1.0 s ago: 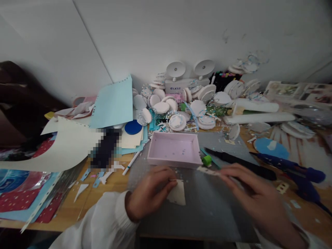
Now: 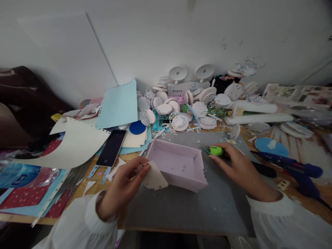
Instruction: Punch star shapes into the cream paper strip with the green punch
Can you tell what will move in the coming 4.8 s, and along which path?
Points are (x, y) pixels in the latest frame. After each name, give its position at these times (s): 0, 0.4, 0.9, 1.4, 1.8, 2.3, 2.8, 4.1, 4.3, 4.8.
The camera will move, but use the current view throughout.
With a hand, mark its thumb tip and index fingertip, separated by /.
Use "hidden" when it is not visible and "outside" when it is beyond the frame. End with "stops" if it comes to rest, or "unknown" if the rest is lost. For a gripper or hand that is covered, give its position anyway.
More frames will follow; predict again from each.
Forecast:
cream paper piece with star holes: (153, 176) (170, 195) (167, 168) (167, 158) (168, 158) (166, 159) (167, 159) (170, 170) (171, 167) (170, 166)
green craft punch: (216, 150) (204, 168) (178, 154) (177, 152) (177, 153) (178, 156) (177, 156) (178, 159) (178, 156) (182, 162)
pink rectangular tray: (176, 165) (186, 171) (184, 166) stops
narrow cream paper strip: (234, 152) (244, 157) stops
left hand: (150, 168)/(151, 171) (165, 176)/(165, 180) (164, 157)/(167, 153) (166, 151)/(169, 149) (170, 153)/(171, 149) (181, 174)/(175, 149) (180, 172)/(176, 157) (179, 159)/(177, 164) (177, 158)/(180, 160) (172, 156)/(171, 166)
right hand: (211, 157)/(213, 149) (203, 173)/(199, 163) (176, 164)/(176, 154) (172, 159)/(176, 152) (172, 161)/(170, 153) (172, 164)/(173, 158) (173, 161)/(174, 160) (180, 168)/(168, 151) (181, 164)/(171, 149) (182, 168)/(179, 163)

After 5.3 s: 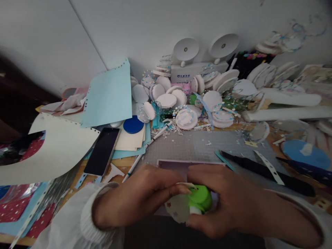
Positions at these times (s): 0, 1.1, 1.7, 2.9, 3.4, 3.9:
cream paper piece with star holes: (179, 204) (179, 196) (171, 181) (182, 188) (180, 196) (176, 190)
green craft punch: (199, 199) (203, 205) (190, 184) (210, 204) (208, 212) hidden
left hand: (187, 191)/(177, 204) outside/(215, 187) (191, 191)/(191, 172) (194, 216)/(192, 162) (204, 246)/(205, 209) (197, 219)/(207, 197)
right hand: (188, 216)/(199, 202) (181, 219)/(207, 219) (182, 195)/(179, 182) (194, 216)/(208, 223) (184, 232)/(195, 223) unknown

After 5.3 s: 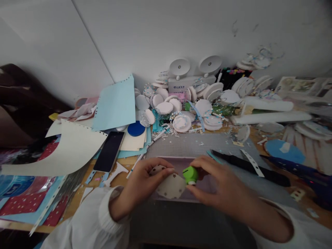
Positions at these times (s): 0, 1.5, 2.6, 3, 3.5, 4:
cream paper piece with star holes: (169, 183) (178, 182) (183, 188) (182, 186) (184, 177) (182, 179)
green craft punch: (190, 175) (200, 183) (200, 196) (201, 195) (203, 196) (201, 188)
left hand: (175, 168)/(175, 172) (180, 178)/(177, 188) (186, 186)/(187, 190) (187, 184)/(185, 193) (200, 230)/(200, 185) (201, 206)/(202, 189)
right hand: (192, 184)/(190, 174) (197, 192)/(200, 185) (190, 208)/(198, 203) (191, 204)/(196, 208) (190, 205)/(200, 213) (187, 196)/(201, 200)

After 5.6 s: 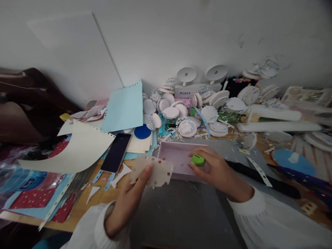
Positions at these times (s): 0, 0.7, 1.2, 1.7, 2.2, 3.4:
cream paper piece with star holes: hidden (154, 203) (171, 224) (172, 216) (166, 199) (183, 218)
green craft punch: (198, 160) (217, 174) (223, 184) stops
right hand: (188, 165)/(189, 161) (214, 181)/(214, 165) (198, 234)/(194, 226) (200, 221)/(199, 218) (225, 208)/(218, 205) (197, 217)/(186, 209)

